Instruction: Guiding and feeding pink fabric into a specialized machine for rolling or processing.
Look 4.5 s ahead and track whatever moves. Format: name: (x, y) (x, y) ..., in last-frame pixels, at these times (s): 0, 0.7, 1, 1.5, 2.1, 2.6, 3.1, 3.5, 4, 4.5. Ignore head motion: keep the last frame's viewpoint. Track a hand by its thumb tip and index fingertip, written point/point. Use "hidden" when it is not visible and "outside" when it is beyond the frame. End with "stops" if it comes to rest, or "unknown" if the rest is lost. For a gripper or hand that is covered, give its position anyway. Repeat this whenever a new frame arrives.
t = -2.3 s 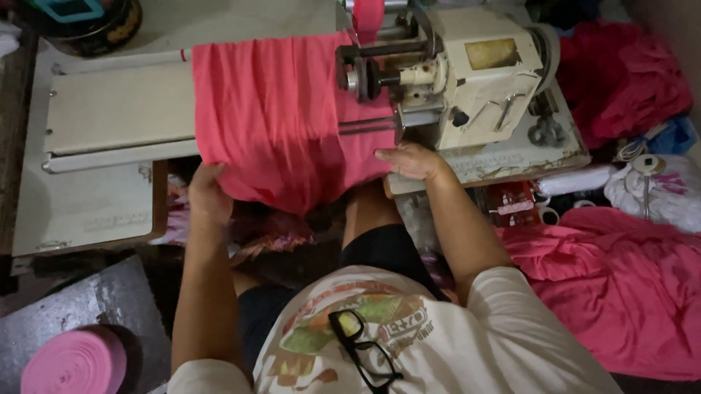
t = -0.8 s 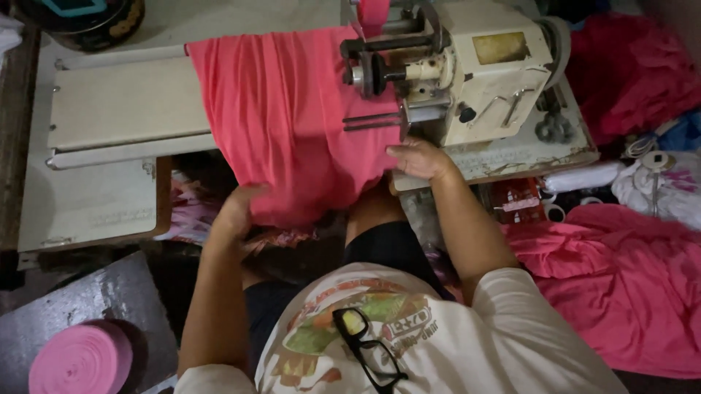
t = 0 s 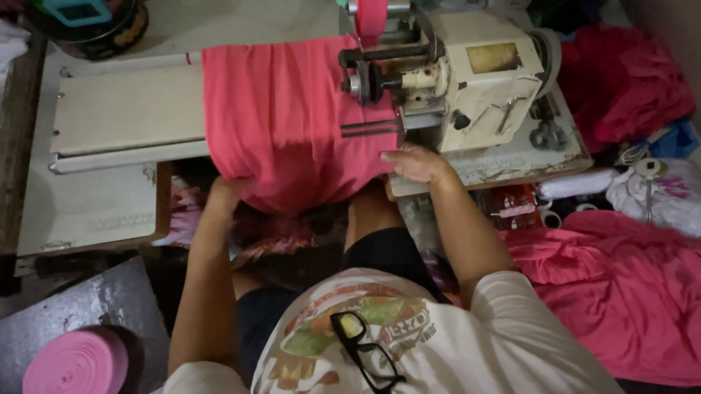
left hand: (253, 175)/(243, 167) (266, 189)/(248, 175) (272, 191)/(259, 177) (258, 183)/(247, 176) (255, 188)/(245, 174) (255, 179)/(250, 164) (262, 193)/(253, 181) (243, 187)/(236, 173) (263, 185)/(244, 175) (256, 189)/(244, 172)

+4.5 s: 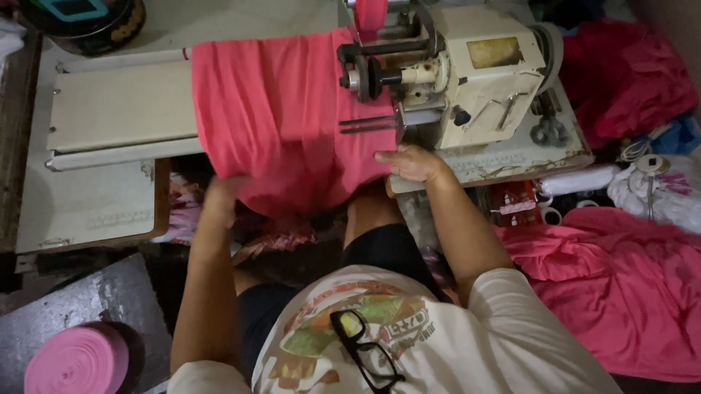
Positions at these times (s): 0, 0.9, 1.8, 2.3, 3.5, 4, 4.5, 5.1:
left hand: (253, 185)/(241, 168) (256, 174)/(248, 159) (279, 199)/(270, 183) (249, 181)/(244, 170) (280, 190)/(275, 186) (231, 167)/(232, 153) (264, 178)/(254, 168) (251, 175)/(252, 161)

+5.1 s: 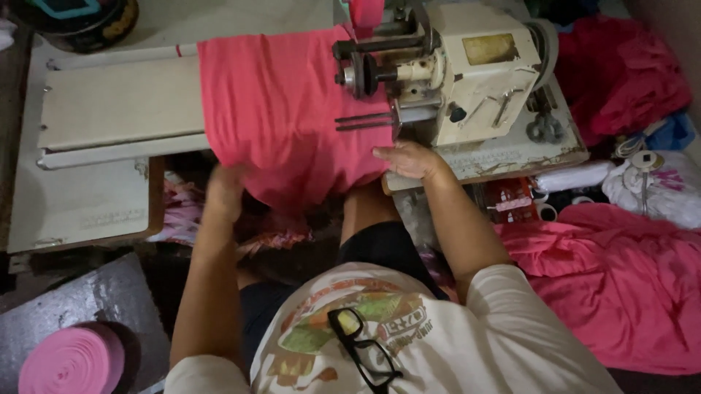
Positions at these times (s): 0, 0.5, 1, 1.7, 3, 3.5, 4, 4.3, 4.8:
left hand: (248, 174)/(248, 160) (259, 177)/(257, 174) (243, 182)/(242, 181) (240, 175)/(237, 165) (250, 175)/(246, 159) (256, 186)/(248, 169) (254, 175)/(244, 164) (262, 181)/(255, 167) (282, 185)/(268, 168)

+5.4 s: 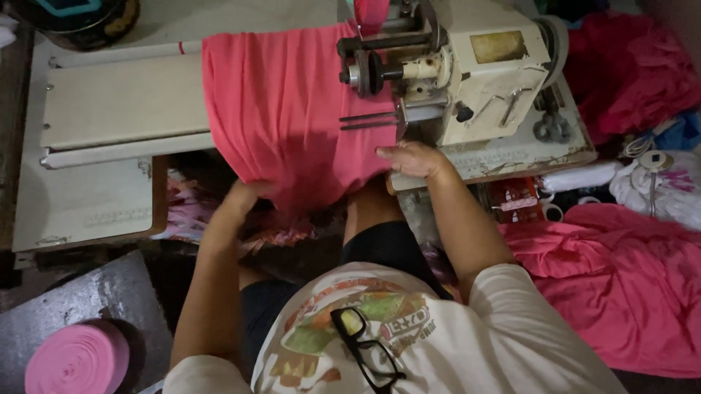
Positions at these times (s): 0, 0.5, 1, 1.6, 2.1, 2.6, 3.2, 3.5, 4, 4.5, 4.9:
left hand: (279, 187)/(266, 168) (261, 170)/(255, 152) (273, 176)/(259, 159) (266, 173)/(257, 158) (279, 184)/(267, 171) (246, 161)/(239, 148) (254, 171)/(244, 162) (248, 172)/(242, 158) (253, 172)/(252, 167) (253, 171)/(251, 162) (253, 162)/(244, 143)

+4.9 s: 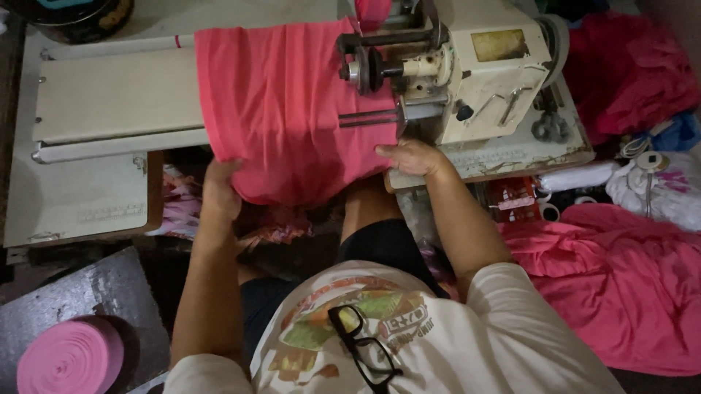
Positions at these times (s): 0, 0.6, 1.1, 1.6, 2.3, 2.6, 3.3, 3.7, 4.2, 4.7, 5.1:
left hand: (250, 158)/(241, 139) (245, 160)/(238, 143) (265, 177)/(259, 165) (254, 162)/(247, 145) (237, 155)/(232, 149) (233, 162)/(229, 145) (230, 161)/(226, 151) (252, 176)/(253, 164) (239, 167)/(233, 154) (270, 185)/(259, 168) (261, 186)/(248, 167)

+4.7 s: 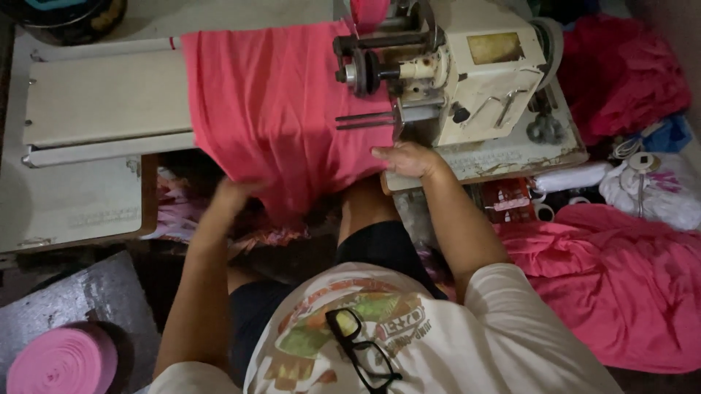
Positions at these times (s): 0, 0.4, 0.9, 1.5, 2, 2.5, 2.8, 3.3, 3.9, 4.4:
left hand: (266, 188)/(255, 170) (257, 189)/(244, 170) (257, 178)/(243, 162) (238, 158)/(228, 140) (269, 192)/(253, 168) (246, 166)/(237, 161) (237, 163)/(234, 156) (264, 186)/(249, 166) (275, 186)/(266, 167) (236, 163)/(231, 139)
right hand: (376, 156)/(360, 154) (374, 156)/(359, 155) (371, 156)/(355, 160) (372, 152)/(359, 159) (371, 158)/(355, 155) (369, 152)/(358, 158) (372, 152)/(359, 154) (370, 150)/(365, 163) (377, 159)/(361, 161) (372, 152)/(375, 171)

